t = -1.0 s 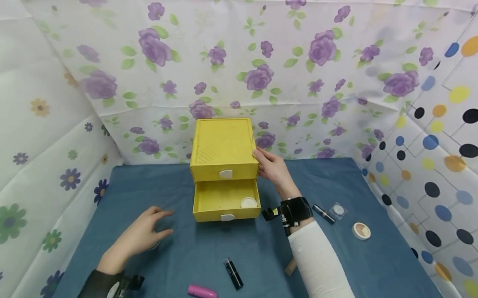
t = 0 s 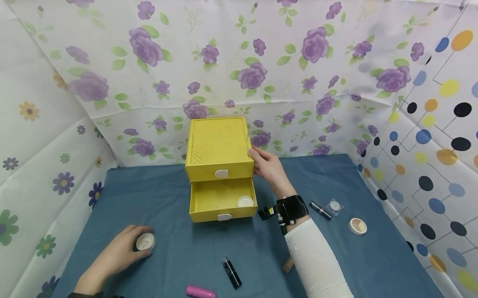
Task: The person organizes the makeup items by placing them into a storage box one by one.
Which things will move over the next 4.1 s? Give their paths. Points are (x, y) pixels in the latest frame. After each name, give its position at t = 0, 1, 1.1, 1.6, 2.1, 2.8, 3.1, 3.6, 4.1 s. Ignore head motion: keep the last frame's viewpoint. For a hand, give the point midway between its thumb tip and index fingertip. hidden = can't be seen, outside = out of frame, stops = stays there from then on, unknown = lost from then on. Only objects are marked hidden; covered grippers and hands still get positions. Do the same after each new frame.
clear round powder jar: (146, 243) (146, 242) (145, 242) (145, 241) (145, 240) (145, 231) (149, 228) (160, 216) (182, 196)
left hand: (153, 238) (153, 240) (153, 240) (153, 239) (152, 237) (153, 226) (157, 224) (166, 212) (184, 197)

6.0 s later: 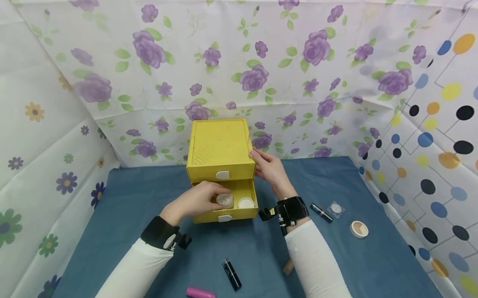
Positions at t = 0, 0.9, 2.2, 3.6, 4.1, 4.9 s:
left hand: (227, 200) (229, 201) (190, 149) stops
right hand: (249, 149) (250, 149) (249, 150) (302, 184) (346, 216) (347, 223)

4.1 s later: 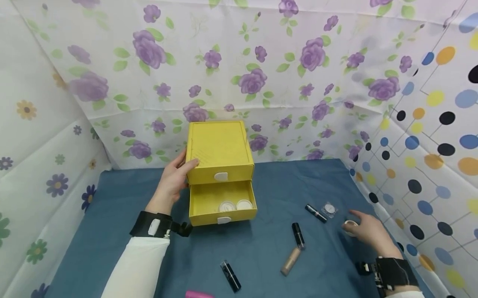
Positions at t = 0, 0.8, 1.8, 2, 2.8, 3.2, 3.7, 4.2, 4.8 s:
white round concealer compact: (350, 227) (349, 227) (338, 216) (324, 210) (263, 193) (238, 196) (216, 200) (210, 204) (209, 208)
right hand: (340, 215) (341, 222) (329, 211) (315, 205) (256, 190) (232, 193) (210, 197) (202, 202) (203, 206)

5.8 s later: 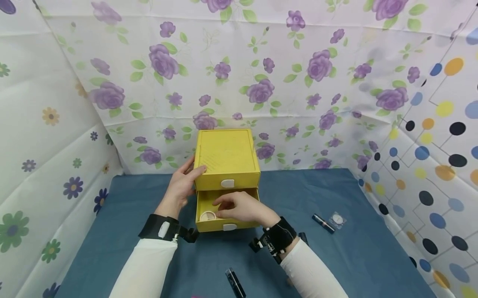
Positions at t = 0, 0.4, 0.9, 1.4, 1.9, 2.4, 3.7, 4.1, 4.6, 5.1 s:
right hand: (213, 208) (221, 204) (259, 196) (318, 204) (335, 212) (330, 213) (328, 215) (329, 216) (329, 214) (325, 209)

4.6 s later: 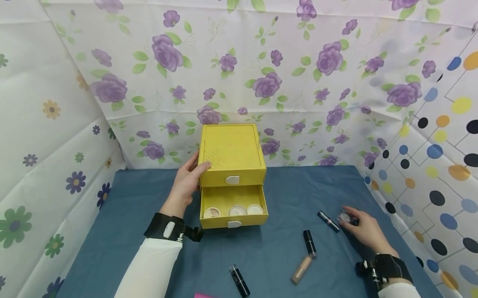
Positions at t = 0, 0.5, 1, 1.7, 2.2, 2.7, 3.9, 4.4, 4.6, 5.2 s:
clear square eyeshadow case: (346, 218) (340, 213) (312, 200) (277, 198) (251, 203) (237, 202) (223, 204) stops
right hand: (334, 212) (330, 207) (304, 198) (270, 198) (245, 204) (231, 203) (216, 202) stops

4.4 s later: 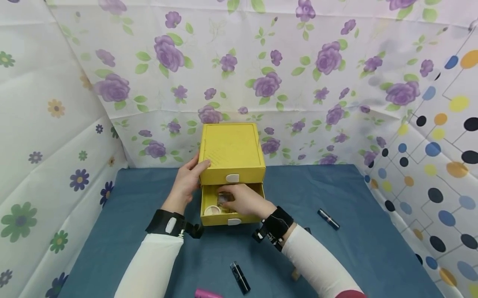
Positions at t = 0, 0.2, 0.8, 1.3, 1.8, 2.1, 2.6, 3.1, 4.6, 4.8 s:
yellow drawer with white pull tab: (233, 208) (233, 208) (233, 208) (233, 208) (233, 208) (233, 208) (233, 208) (233, 208) (233, 190) (232, 189)
right hand: (217, 198) (217, 198) (217, 199) (218, 194) (231, 189) (242, 198) (234, 224) (228, 222) (229, 197) (228, 193)

